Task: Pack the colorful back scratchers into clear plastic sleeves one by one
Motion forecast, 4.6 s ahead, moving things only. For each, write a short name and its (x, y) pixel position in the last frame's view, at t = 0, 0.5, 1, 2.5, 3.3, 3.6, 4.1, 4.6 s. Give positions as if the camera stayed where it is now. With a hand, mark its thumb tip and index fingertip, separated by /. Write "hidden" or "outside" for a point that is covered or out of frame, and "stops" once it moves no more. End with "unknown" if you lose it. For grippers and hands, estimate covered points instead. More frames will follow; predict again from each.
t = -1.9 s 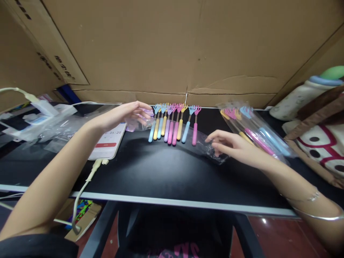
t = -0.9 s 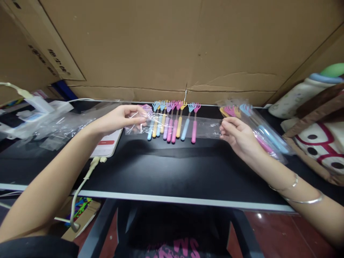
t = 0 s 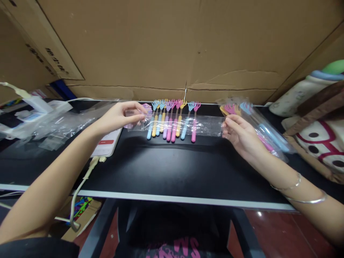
pink back scratcher: (195, 122) (195, 122) (195, 122) (195, 122) (195, 122) (195, 122) (209, 118) (211, 118)
left hand: (148, 117)/(145, 116) (148, 116)/(145, 114) (147, 115)/(145, 113) (172, 137)/(180, 124) (167, 134)/(174, 123) (168, 133)/(173, 122) (166, 134)/(170, 123) (165, 132)/(169, 121)
right hand: (224, 120)/(227, 121) (219, 125)/(221, 124) (219, 124)/(220, 123) (224, 117)/(210, 122) (209, 131)/(205, 132) (198, 134)/(193, 134) (213, 127)/(213, 125) (216, 124)/(219, 123)

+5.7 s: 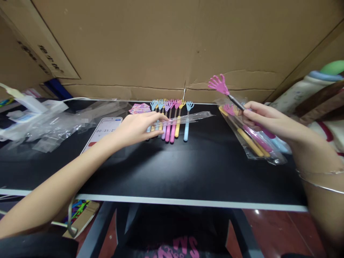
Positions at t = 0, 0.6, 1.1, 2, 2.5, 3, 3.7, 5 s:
clear plastic sleeve: (168, 122) (168, 124) (168, 124) (170, 130) (172, 130) (173, 137) (173, 139) (169, 142)
pink back scratcher: (241, 107) (237, 121) (230, 130) (210, 132) (204, 132) (198, 134) stops
left hand: (163, 131)/(165, 122) (160, 131)/(164, 121) (160, 131)/(165, 122) (163, 137)/(169, 128) (166, 139)/(174, 127) (168, 144)/(178, 132) (171, 142)/(177, 129) (171, 142)/(174, 129)
right hand: (242, 112)/(247, 120) (238, 123)/(237, 126) (237, 133)/(232, 136) (215, 134)/(211, 133) (210, 135)/(216, 134) (207, 136)/(208, 134) (205, 136)/(206, 133) (211, 133)/(212, 132)

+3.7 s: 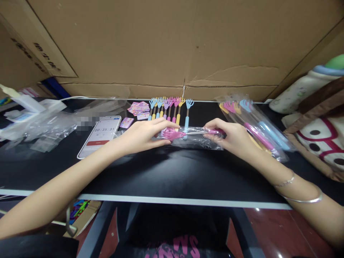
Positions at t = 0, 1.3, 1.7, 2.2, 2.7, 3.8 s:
clear plastic sleeve: (172, 137) (168, 140) (168, 143) (168, 143) (169, 144) (171, 145)
pink back scratcher: (195, 133) (195, 131) (191, 134) (191, 134) (190, 135) (185, 136)
right hand: (205, 134)/(206, 131) (211, 131)/(212, 130) (210, 133)/(211, 131) (210, 133)/(210, 131) (207, 133)/(208, 131) (203, 136)/(198, 135)

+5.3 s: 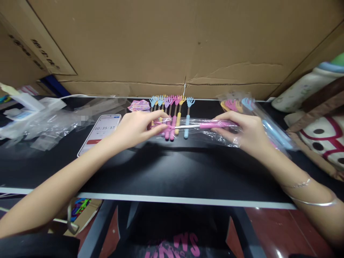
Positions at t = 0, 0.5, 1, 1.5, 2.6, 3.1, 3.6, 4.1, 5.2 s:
clear plastic sleeve: (180, 130) (182, 139) (180, 136) (181, 131) (181, 137) (179, 130) (178, 131) (176, 133) (174, 133)
pink back scratcher: (193, 126) (188, 133) (188, 131) (186, 130) (181, 135) (179, 128) (178, 128) stops
left hand: (167, 125)/(164, 120) (169, 133)/(170, 131) (168, 131)/(167, 130) (168, 130)/(168, 128) (170, 141)/(172, 132) (171, 136)/(168, 129) (170, 138)/(169, 127) (171, 138)/(161, 136) (170, 135)/(160, 136)
right hand: (214, 127)/(214, 125) (208, 134)/(211, 130) (211, 129)/(213, 123) (214, 129)/(214, 119) (207, 130)/(205, 123) (210, 131)/(203, 118) (210, 134)/(202, 112) (209, 127)/(203, 122) (219, 114)/(205, 122)

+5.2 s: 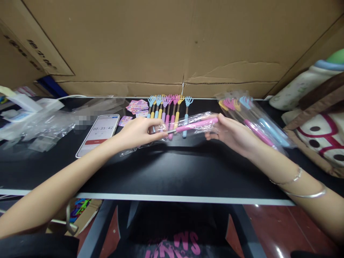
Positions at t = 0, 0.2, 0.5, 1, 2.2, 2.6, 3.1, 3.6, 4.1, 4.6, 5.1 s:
clear plastic sleeve: (172, 132) (172, 132) (174, 122) (180, 120) (191, 126) stops
pink back scratcher: (176, 130) (176, 130) (178, 121) (180, 119) (190, 128) stops
left hand: (168, 134)/(158, 135) (168, 134)/(163, 134) (165, 123)/(161, 121) (172, 113)/(171, 111) (189, 156)/(184, 146) (192, 152)/(187, 149) (193, 149)/(188, 149) (192, 151)/(189, 152) (189, 150)/(192, 149) stops
right hand: (216, 113)/(203, 121) (216, 113)/(205, 121) (223, 115)/(207, 116) (203, 143)/(193, 141) (194, 153)/(196, 153) (195, 148)/(194, 153) (196, 145)/(199, 149) (195, 147)/(199, 148) (198, 147)/(197, 146) (203, 148)/(196, 150) (209, 152)/(197, 151)

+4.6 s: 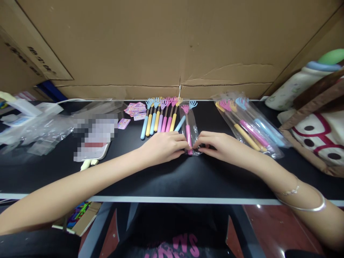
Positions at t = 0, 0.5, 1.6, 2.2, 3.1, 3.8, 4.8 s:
clear plastic sleeve: (189, 128) (190, 128) (190, 127) (195, 124) (207, 125) (177, 116) (180, 118)
pink back scratcher: (188, 130) (189, 129) (189, 128) (194, 126) (206, 127) (177, 119) (179, 120)
blue back scratcher: (183, 119) (183, 119) (183, 119) (190, 118) (195, 117) stops
left hand: (184, 149)/(187, 149) (184, 149)/(189, 148) (186, 141)/(179, 140) (191, 148)/(188, 140) (187, 139)/(192, 137) (193, 131)/(182, 133) (190, 133)/(182, 139)
right hand: (200, 148)/(193, 151) (206, 152)/(194, 152) (202, 153)/(193, 149) (202, 157)/(191, 150) (201, 155)/(187, 145) (191, 125)/(190, 125) (185, 131)/(189, 140)

